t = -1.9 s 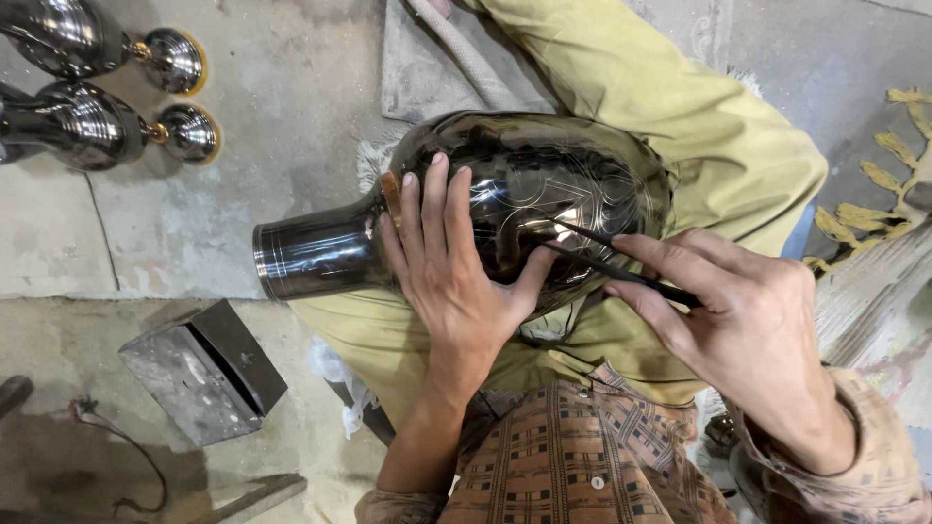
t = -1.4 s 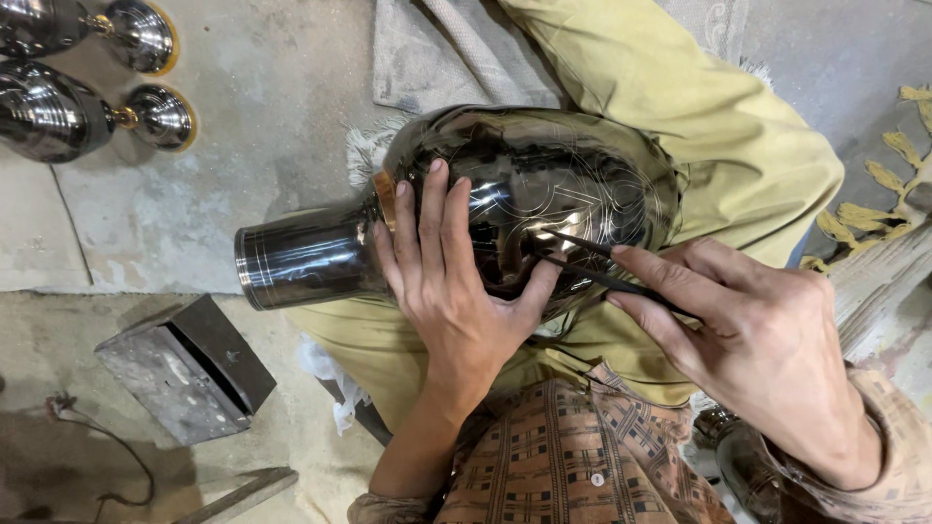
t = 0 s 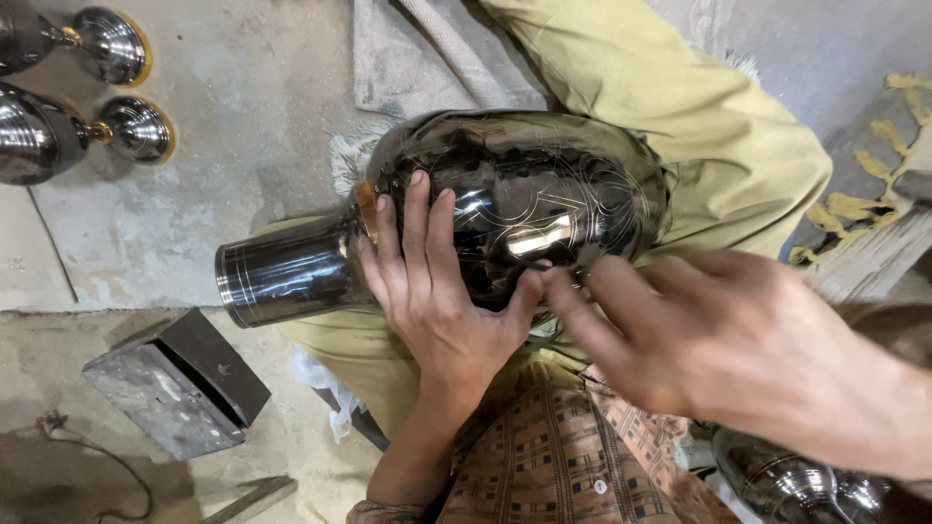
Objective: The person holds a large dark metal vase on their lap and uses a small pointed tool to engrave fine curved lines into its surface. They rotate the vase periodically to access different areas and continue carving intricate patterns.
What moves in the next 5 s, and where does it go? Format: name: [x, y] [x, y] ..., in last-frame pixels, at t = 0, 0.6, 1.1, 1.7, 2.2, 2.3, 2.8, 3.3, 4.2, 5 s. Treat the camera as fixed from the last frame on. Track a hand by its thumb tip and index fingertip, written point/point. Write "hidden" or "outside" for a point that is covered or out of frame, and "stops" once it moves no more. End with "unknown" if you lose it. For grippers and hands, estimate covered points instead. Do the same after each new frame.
large dark engraved metal vase: [478, 221] [466, 227] [467, 229] [474, 229] [473, 232] [474, 235] [475, 252] [479, 249] [492, 247] [484, 232]
black two-pronged engraving divider: hidden hidden hidden [566, 263] [551, 265] [549, 266] [587, 207] [623, 151] [624, 278] [608, 287]
left hand: [537, 261]/[443, 193] [535, 261]/[441, 189] [527, 257]/[444, 189] [531, 260]/[449, 188] [528, 264]/[448, 187] [531, 263]/[448, 188] [477, 281]/[389, 213] [229, 308]/[229, 262] [320, 323]/[214, 237] [544, 271]/[446, 192]
right hand: [644, 291]/[576, 266] [577, 282]/[579, 248] [597, 292]/[557, 238] [647, 271]/[567, 227] [613, 310]/[605, 261] [605, 311]/[609, 273] [626, 268]/[635, 239] [634, 172]/[635, 148] [618, 308]/[635, 248] [621, 320]/[623, 269]

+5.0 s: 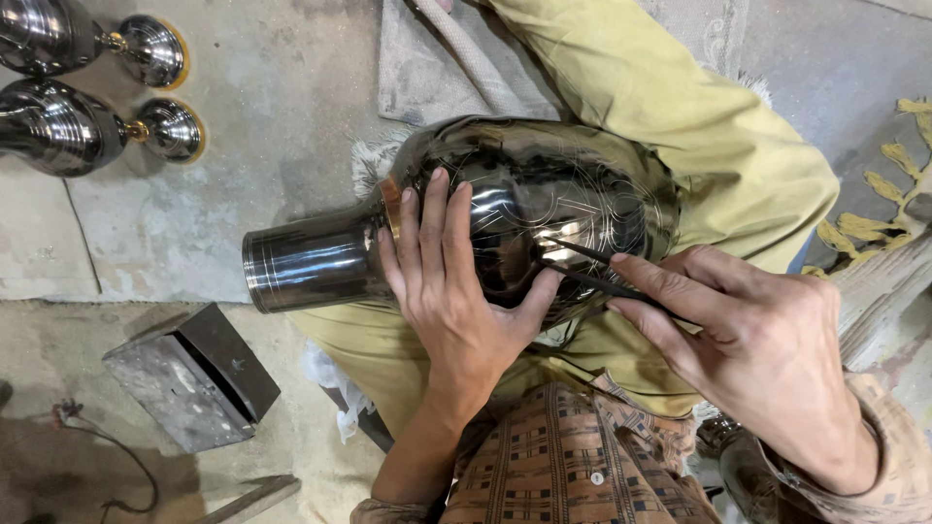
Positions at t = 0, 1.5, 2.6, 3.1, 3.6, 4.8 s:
right hand: [623, 310]/[626, 261] [622, 310]/[622, 269] [620, 313]/[622, 271] [618, 311]/[621, 268] [579, 281]/[583, 259] [587, 280]/[590, 244]

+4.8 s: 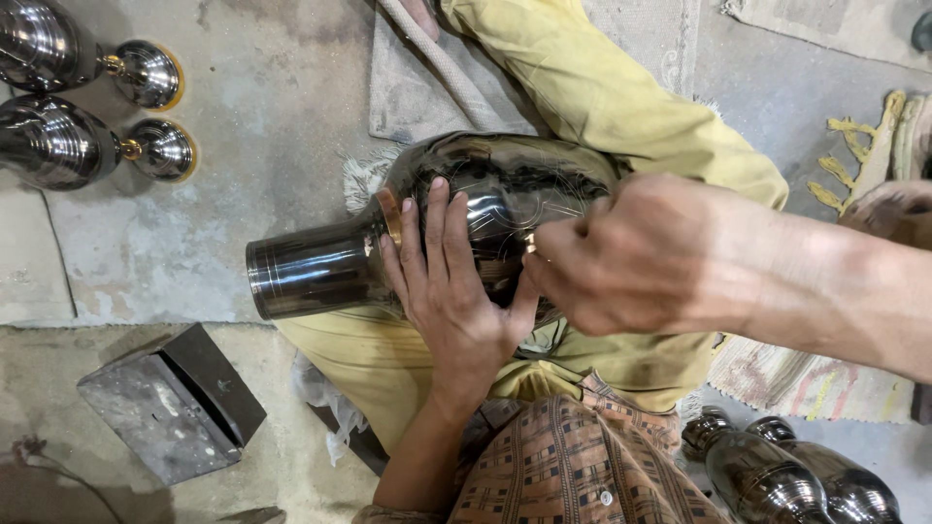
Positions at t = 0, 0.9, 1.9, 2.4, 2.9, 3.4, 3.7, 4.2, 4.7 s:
large dark engraved metal vase: [488, 237] [496, 243] [492, 253] [490, 250] [497, 247] [501, 237] [500, 229] stops
black two-pronged engraving divider: hidden [571, 263] [598, 221] [611, 202] [616, 270] [627, 287] [620, 283] [612, 277] [611, 274]
left hand: [542, 257]/[458, 195] [537, 265]/[466, 193] [427, 277]/[368, 223] [275, 297]/[248, 249] [269, 317]/[250, 222] [554, 281]/[489, 197] [551, 262]/[486, 189] stops
right hand: [584, 274]/[584, 241] [624, 265]/[586, 224] [618, 234]/[631, 221] [617, 213]/[618, 181] [608, 289]/[620, 248] [625, 315]/[635, 261] [626, 311]/[629, 261] [629, 307]/[624, 258] [630, 306]/[622, 257]

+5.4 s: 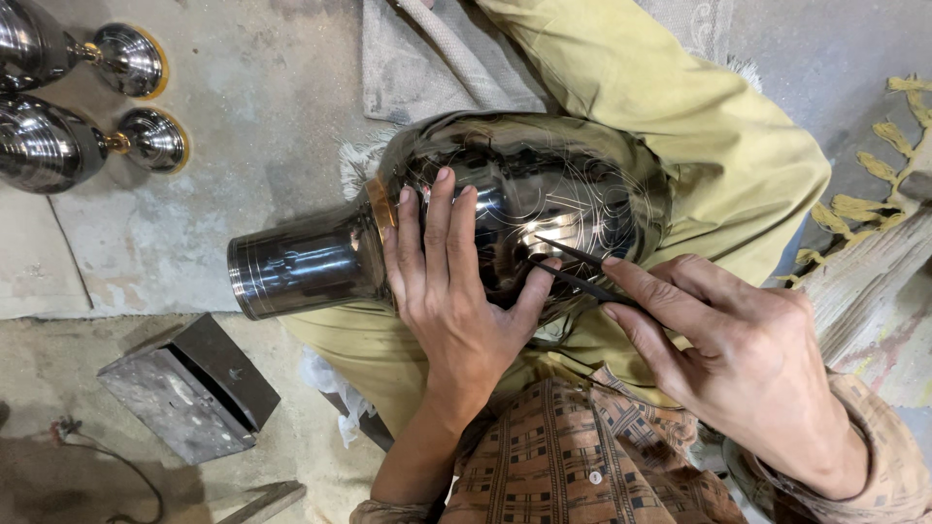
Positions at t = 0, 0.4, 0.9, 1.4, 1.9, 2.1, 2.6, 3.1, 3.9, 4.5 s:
large dark engraved metal vase: [486, 223] [487, 222] [481, 221] [481, 224] [483, 229] [480, 228] [474, 230] [478, 231] [481, 235] [482, 247]
black two-pronged engraving divider: [600, 281] [593, 271] [591, 261] [583, 277] hidden hidden hidden hidden hidden hidden
left hand: [540, 264]/[466, 191] [537, 262]/[466, 190] [539, 254]/[462, 191] [541, 250]/[462, 190] [538, 260]/[473, 195] [535, 263]/[473, 194] [531, 264]/[469, 193] [531, 262]/[471, 192] [520, 267]/[469, 189] [489, 273]/[442, 206]
right hand: [618, 315]/[614, 265] [624, 300]/[618, 262] [620, 289]/[613, 246] [591, 309]/[601, 264] [618, 291]/[565, 267] [593, 277]/[572, 264] [567, 287]/[594, 254] [614, 265]/[536, 229] [615, 292]/[637, 306] [611, 277]/[658, 291]

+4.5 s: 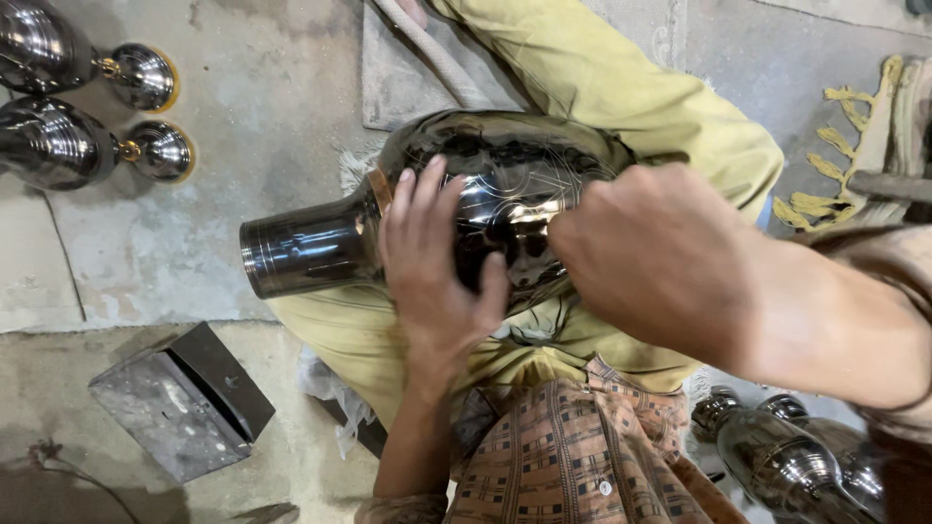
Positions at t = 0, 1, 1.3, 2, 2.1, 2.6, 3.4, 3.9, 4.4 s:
large dark engraved metal vase: [478, 218] [480, 239] [485, 227] [485, 201] [484, 199] [480, 197] [491, 190] [503, 186] [500, 185]
black two-pronged engraving divider: hidden [626, 244] [596, 259] [598, 267] [597, 265] [594, 261] [590, 258] stops
left hand: [484, 241]/[440, 183] [252, 330]/[213, 231] [251, 297]/[244, 211] [537, 242]/[469, 176] [536, 241]/[468, 176] [537, 237]/[469, 176] [545, 240]/[471, 176] stops
right hand: [595, 237]/[637, 249] [607, 255]/[613, 207] [596, 279]/[604, 228] [605, 294]/[611, 247] [604, 292]/[608, 246] [604, 287]/[603, 242] stops

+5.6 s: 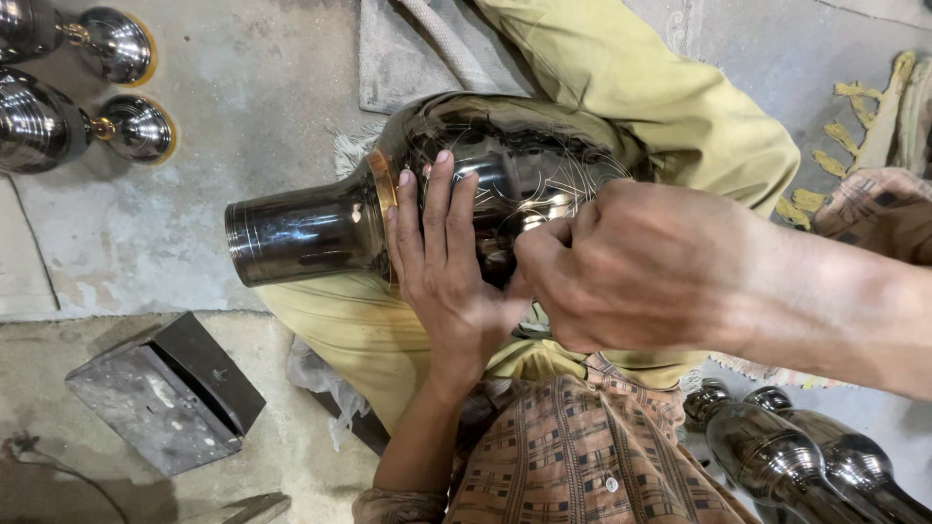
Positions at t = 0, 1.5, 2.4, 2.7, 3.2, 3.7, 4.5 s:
large dark engraved metal vase: [473, 201] [482, 203] [487, 214] [489, 224] [485, 223] [488, 235] [502, 202]
black two-pronged engraving divider: hidden hidden hidden [655, 171] [627, 155] [647, 201] [614, 292]
left hand: [532, 241]/[465, 171] [521, 252]/[475, 169] [504, 246]/[461, 175] [324, 266]/[270, 239] [243, 270]/[257, 220] [250, 323]/[220, 232] [550, 271]/[466, 193]
right hand: [566, 287]/[609, 241] [607, 273]/[588, 223] [600, 261]/[651, 268] [653, 186]/[652, 161] [642, 176]/[638, 152] [650, 231]/[653, 201] [619, 317]/[636, 275]

